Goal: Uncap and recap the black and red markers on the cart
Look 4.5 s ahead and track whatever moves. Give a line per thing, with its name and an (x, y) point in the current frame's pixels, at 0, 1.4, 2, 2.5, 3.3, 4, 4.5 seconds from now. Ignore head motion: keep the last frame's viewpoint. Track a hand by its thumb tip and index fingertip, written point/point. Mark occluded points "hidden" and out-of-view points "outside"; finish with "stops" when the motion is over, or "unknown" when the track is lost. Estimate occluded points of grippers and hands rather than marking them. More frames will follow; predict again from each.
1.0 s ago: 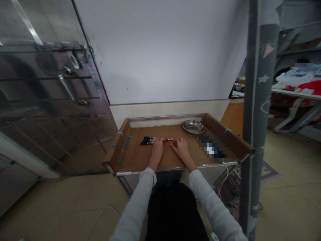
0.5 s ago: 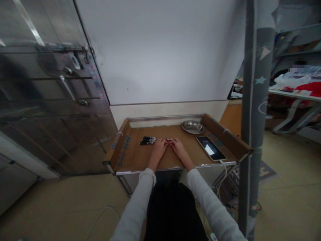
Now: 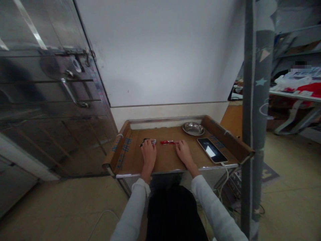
black marker: hidden (165, 141) (168, 148) (169, 145) stops
black marker: (149, 143) (149, 143) (149, 143) (149, 143) (148, 144) (162, 145) (160, 144)
left hand: (153, 144)/(153, 142) (165, 140)/(165, 133) (164, 149)/(166, 149) (166, 150)/(168, 148) (147, 146)/(147, 142) (163, 145)/(163, 139) (155, 141)/(154, 139)
right hand: (177, 144)/(175, 144) (170, 145)/(169, 143) (177, 143)/(177, 139) (173, 149)/(172, 147) (179, 152)/(176, 151) (165, 147)/(164, 145) (175, 146)/(173, 143)

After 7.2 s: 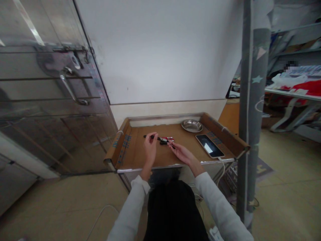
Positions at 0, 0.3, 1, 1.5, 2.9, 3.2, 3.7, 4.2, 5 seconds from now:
black marker: (159, 139) (167, 150) (168, 148) (168, 146) stops
black marker: (149, 137) (149, 137) (149, 137) (149, 137) (149, 136) (151, 138) (166, 138) (162, 141) (167, 145)
left hand: (157, 135)/(156, 134) (163, 147)/(163, 147) (173, 148)/(174, 148) (166, 146)/(168, 145) (155, 140)/(156, 139) (150, 140)/(150, 138) (168, 138)/(166, 132) (160, 138)/(157, 137) (164, 148)/(166, 146)
right hand: (172, 144)/(171, 141) (176, 143)/(175, 141) (173, 140)/(170, 139) (175, 143)/(175, 138) (177, 149)/(175, 148) (174, 146)/(172, 146) (167, 138)/(168, 139) (176, 142)/(175, 140) (170, 150)/(167, 145)

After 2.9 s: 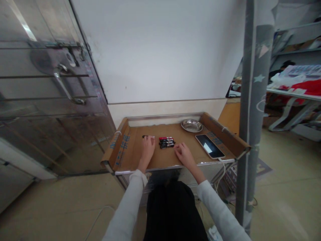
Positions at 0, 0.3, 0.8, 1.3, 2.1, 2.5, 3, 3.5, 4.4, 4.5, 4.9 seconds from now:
black marker: (148, 137) (150, 138) (166, 138) (161, 141) (166, 146) (168, 146) (167, 146) (167, 146) (168, 145) (169, 143) (167, 141)
left hand: (154, 141)/(155, 139) (149, 140)/(149, 139) (167, 139)/(165, 132) (160, 138)/(157, 138) (164, 149)/(166, 146) (164, 147)/(165, 146) (150, 144)/(149, 142) (150, 144)/(149, 142) (165, 145)/(165, 146) (164, 142)/(164, 142) (165, 142)/(165, 141)
right hand: (176, 149)/(174, 149) (174, 146)/(172, 146) (166, 138)/(168, 139) (175, 142)/(174, 140) (169, 150)/(166, 146) (174, 146)/(173, 145) (179, 145)/(179, 142) (179, 145)/(179, 143) (173, 147)/(173, 146) (175, 143)/(174, 143) (171, 141)/(170, 141)

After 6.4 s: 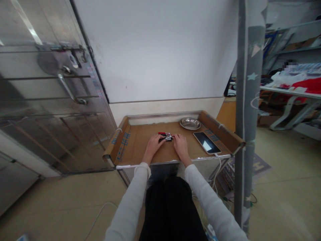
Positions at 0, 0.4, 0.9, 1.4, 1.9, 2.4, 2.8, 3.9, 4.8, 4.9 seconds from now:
black marker: (165, 140) (165, 140) (166, 140) (165, 139) (165, 139) (163, 142) (163, 141) (146, 140) stops
black marker: (164, 139) (157, 133) (148, 137) stops
left hand: (165, 141)/(164, 139) (157, 136)/(157, 134) (160, 140)/(162, 140) (162, 142)/(162, 141) (164, 143)/(164, 143) (166, 144)/(165, 141) (165, 142)/(164, 141) (160, 140)/(161, 139) (163, 141)/(164, 142) (163, 142)/(164, 142)
right hand: (174, 138)/(172, 137) (171, 140)/(167, 134) (171, 141)/(171, 141) (169, 141)/(169, 141) (167, 143)/(166, 143) (174, 138)/(173, 138) (170, 141)/(167, 139) (171, 140)/(172, 139) (168, 141)/(167, 140) (169, 140)/(167, 140)

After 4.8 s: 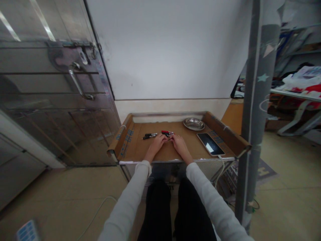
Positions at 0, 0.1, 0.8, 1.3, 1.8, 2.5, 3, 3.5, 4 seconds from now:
black marker: (168, 138) (168, 138) (167, 137) (165, 140) (166, 138) (166, 137) (159, 137) stops
left hand: (166, 140)/(167, 141) (166, 141)/(167, 141) (166, 138)/(167, 136) (169, 142)/(166, 140) (167, 139)/(166, 140) (168, 140)/(167, 139) (162, 136)/(161, 137) (165, 137)/(165, 138) (165, 137)/(164, 138)
right hand: (171, 140)/(170, 139) (172, 140)/(170, 139) (169, 141)/(167, 140) (178, 139)/(177, 139) (173, 139)/(172, 138) (168, 143)/(166, 137) unknown

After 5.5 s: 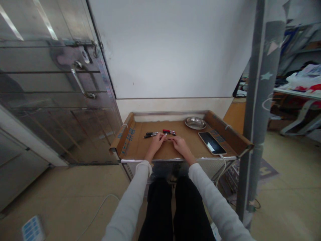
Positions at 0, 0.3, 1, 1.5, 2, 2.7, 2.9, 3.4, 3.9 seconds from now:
black marker: (163, 137) (164, 136) (166, 136) (152, 134) stops
left hand: (166, 135)/(165, 137) (167, 136)/(166, 138) (167, 137)/(168, 136) (154, 138)/(154, 138) (154, 137)/(157, 133) (167, 134)/(169, 133) stops
right hand: (172, 140)/(168, 139) (169, 141)/(165, 140) (173, 136)/(169, 133) (176, 134)/(174, 130) (175, 135)/(175, 135) stops

